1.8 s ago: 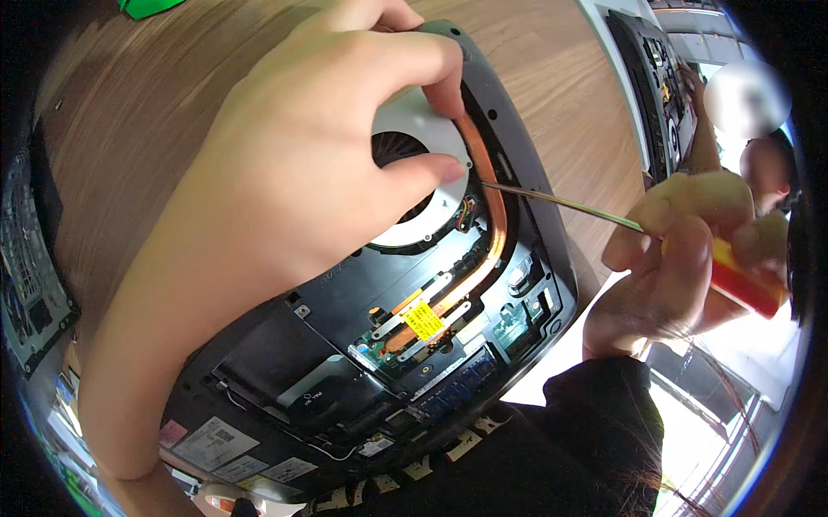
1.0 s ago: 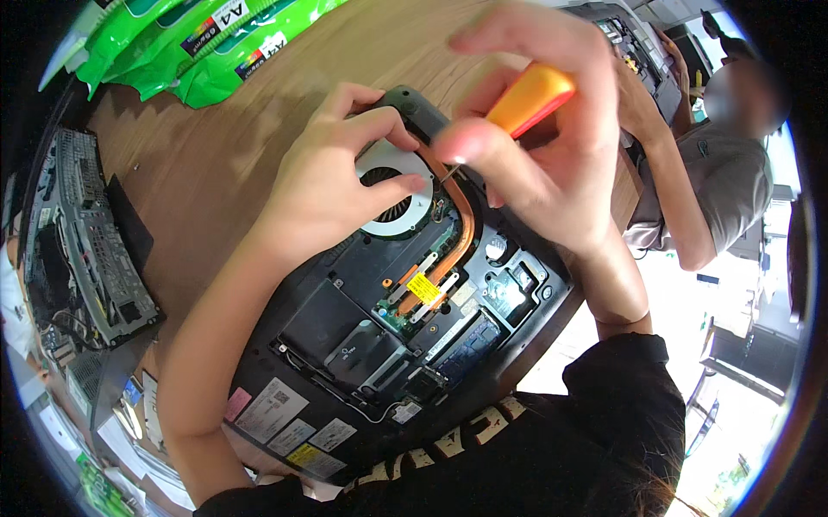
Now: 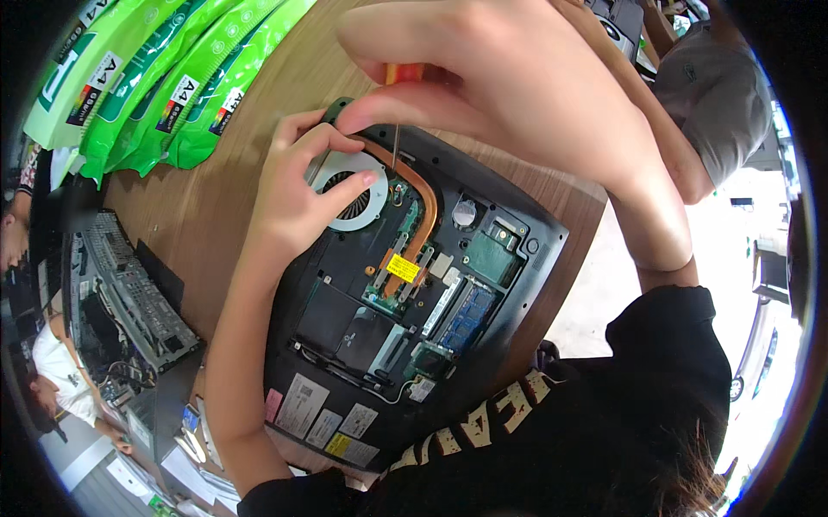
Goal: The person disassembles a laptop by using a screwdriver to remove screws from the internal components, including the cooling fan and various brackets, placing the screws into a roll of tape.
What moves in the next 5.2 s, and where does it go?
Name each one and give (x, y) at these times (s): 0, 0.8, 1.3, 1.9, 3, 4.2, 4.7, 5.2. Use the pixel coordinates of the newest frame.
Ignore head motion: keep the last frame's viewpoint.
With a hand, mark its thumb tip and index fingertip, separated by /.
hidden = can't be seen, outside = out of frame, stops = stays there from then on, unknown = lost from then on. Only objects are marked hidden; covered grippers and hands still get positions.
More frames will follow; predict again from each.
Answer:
yellow and red screwdriver: (400, 80) (361, 99) (381, 112) (361, 100) (371, 83) (485, 53) (491, 49) (484, 20)
left hand: (365, 182)/(347, 152) (378, 126)/(386, 115) (379, 118)/(376, 100) (377, 111)/(375, 81) (392, 141)/(404, 120) (337, 191)/(314, 162) (336, 187)/(319, 156) (233, 451)/(238, 445)
right hand: (361, 111)/(357, 62) (361, 117)/(313, 93) (370, 116)/(403, 95) (354, 69)/(390, 59) (329, 104)/(382, 75) outside outside/(496, 9) outside

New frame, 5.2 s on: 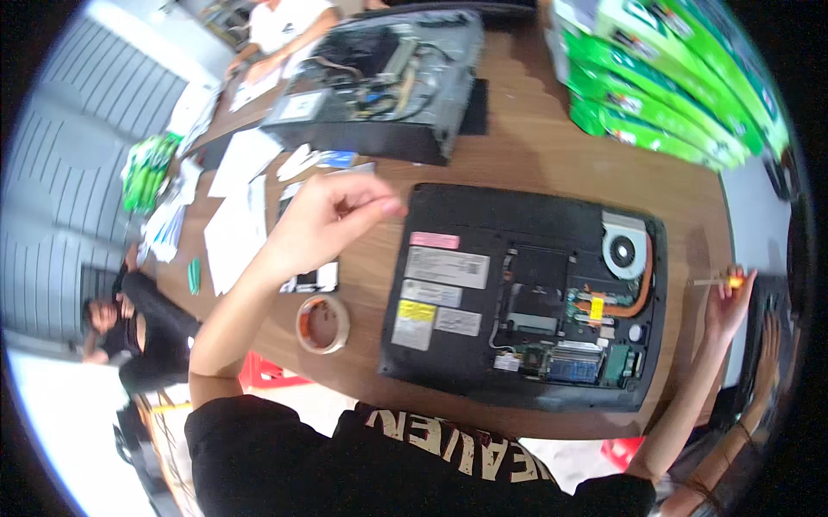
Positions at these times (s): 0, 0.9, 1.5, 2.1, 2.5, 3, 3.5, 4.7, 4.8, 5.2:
yellow and red screwdriver: (724, 282) (738, 285) (719, 334) (586, 398) (549, 442) (554, 434) (603, 411) (701, 223) (699, 222) (695, 215)
small black screw: hidden hidden hidden (377, 348) (442, 391) (458, 387) (497, 380) (646, 212) stops
left hand: (396, 219)/(396, 223) (310, 320)/(310, 315) (317, 314)/(318, 307) (369, 347)/(369, 343) (425, 387)/(429, 384) (440, 384)/(446, 379) (474, 377)/(483, 371) (599, 236)/(614, 234) stops
right hand: (751, 273)/(739, 272) (765, 272)/(751, 282) (749, 316)/(732, 330) (643, 437)/(636, 388) (562, 464)/(619, 436) (567, 452)/(618, 432) (622, 413)/(652, 400) (710, 212)/(728, 207) (707, 211)/(725, 207) (699, 204)/(719, 199)

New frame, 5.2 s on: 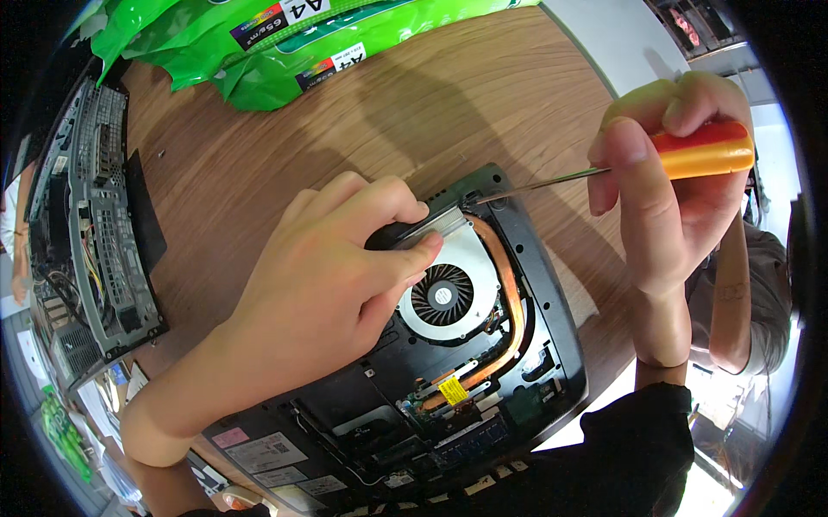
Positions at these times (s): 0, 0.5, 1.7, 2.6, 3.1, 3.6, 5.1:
yellow and red screwdriver: (615, 168) (606, 179) (528, 127) (561, 152) (562, 156) (578, 141) (639, 376)
left hand: (411, 276)/(437, 254) (411, 275)/(435, 257) (540, 185)/(515, 148) (513, 160)/(522, 127) (528, 159)/(511, 138) (556, 157)/(532, 154) outside
right hand: (620, 138)/(672, 113) (592, 160)/(650, 123) (728, 191)/(694, 77) (697, 182)/(713, 128) (690, 199)/(682, 122) (670, 121)/(672, 87) (630, 382)/(597, 364)

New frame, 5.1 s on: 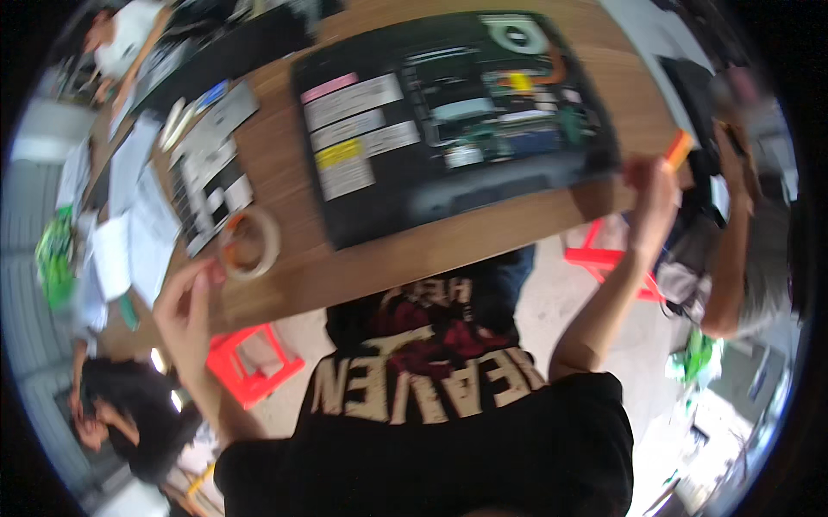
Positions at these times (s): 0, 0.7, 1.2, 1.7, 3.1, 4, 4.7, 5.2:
yellow and red screwdriver: (668, 165) (651, 217) (652, 193) (656, 198) (631, 197) (689, 195) (700, 176) (685, 160)
small black screw: hidden hidden (321, 193) (547, 206) (531, 227) (640, 186) (638, 161) (625, 154)
left hand: (201, 274)/(208, 263) (249, 235)/(245, 214) (317, 208)/(296, 181) (539, 211)/(507, 175) (525, 232)/(503, 210) (531, 158)/(554, 147) (591, 201)/(617, 173) (595, 204)/(620, 169)
right hand: (660, 160)/(634, 166) (661, 204)/(643, 213) (696, 190)/(651, 170) (655, 196)/(659, 176) (609, 207)/(629, 191) (695, 193)/(697, 187) (687, 159)/(700, 183) (674, 149)/(691, 166)

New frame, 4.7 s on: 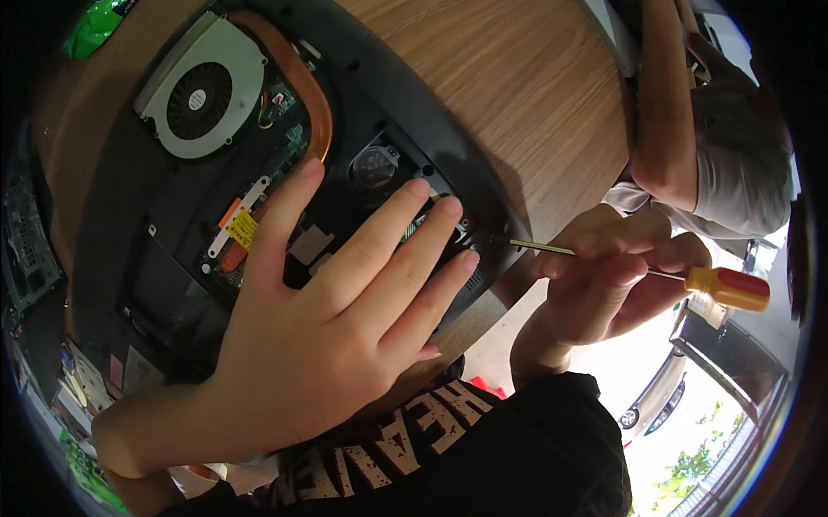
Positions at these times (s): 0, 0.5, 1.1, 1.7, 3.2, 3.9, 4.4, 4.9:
yellow and red screwdriver: (660, 274) (628, 270) (620, 274) (615, 279) hidden (513, 175) (657, 201) (628, 213)
small black screw: (499, 240) (466, 231) (460, 233) (453, 234) hidden hidden (462, 187) (462, 182)
left hand: (416, 352)/(457, 267) (426, 341)/(460, 264) (409, 344)/(436, 268) (408, 328)/(423, 271) (438, 199)/(454, 178) (466, 205)/(460, 182) (431, 186)/(457, 179) (420, 180)/(455, 168)
right hand: (632, 268)/(657, 239) (595, 283)/(641, 232) (587, 264)/(635, 216) (582, 257)/(650, 204) (484, 165)/(506, 132) (562, 166)/(604, 146) (627, 203)/(644, 173) (590, 202)/(590, 180)

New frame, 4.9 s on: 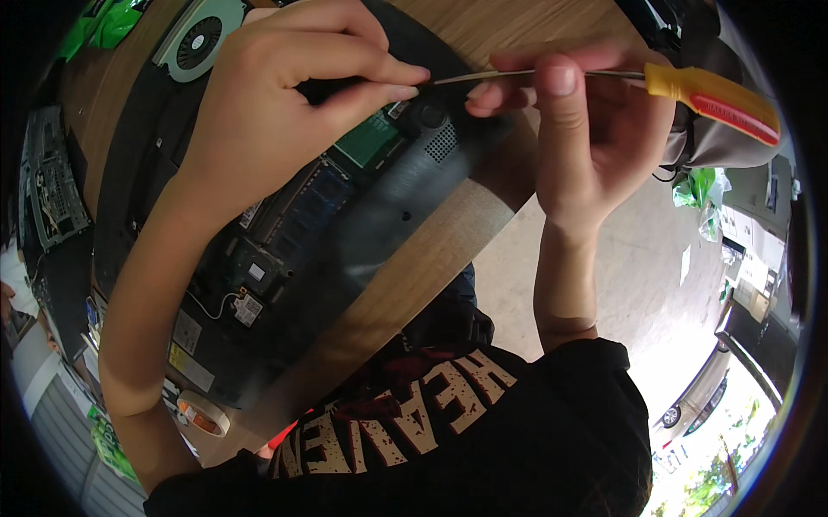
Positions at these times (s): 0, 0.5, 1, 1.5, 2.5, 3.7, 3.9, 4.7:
yellow and red screwdriver: (621, 75) (622, 85) (600, 64) (601, 60) (573, 2) hidden hidden hidden
left hand: (383, 88)/(414, 68) (389, 92)/(416, 75) (377, 86)/(395, 64) (393, 92)/(408, 74) (368, 60)/(384, 44) (389, 53)/outside (386, 62)/outside (386, 93)/outside
right hand: (563, 62)/(564, 49) (555, 75)/(570, 44) (565, 59)/(557, 48) (574, 61)/(563, 46) (466, 55)/(491, 34) (423, 14)/outside (416, 16)/outside (409, 16)/outside

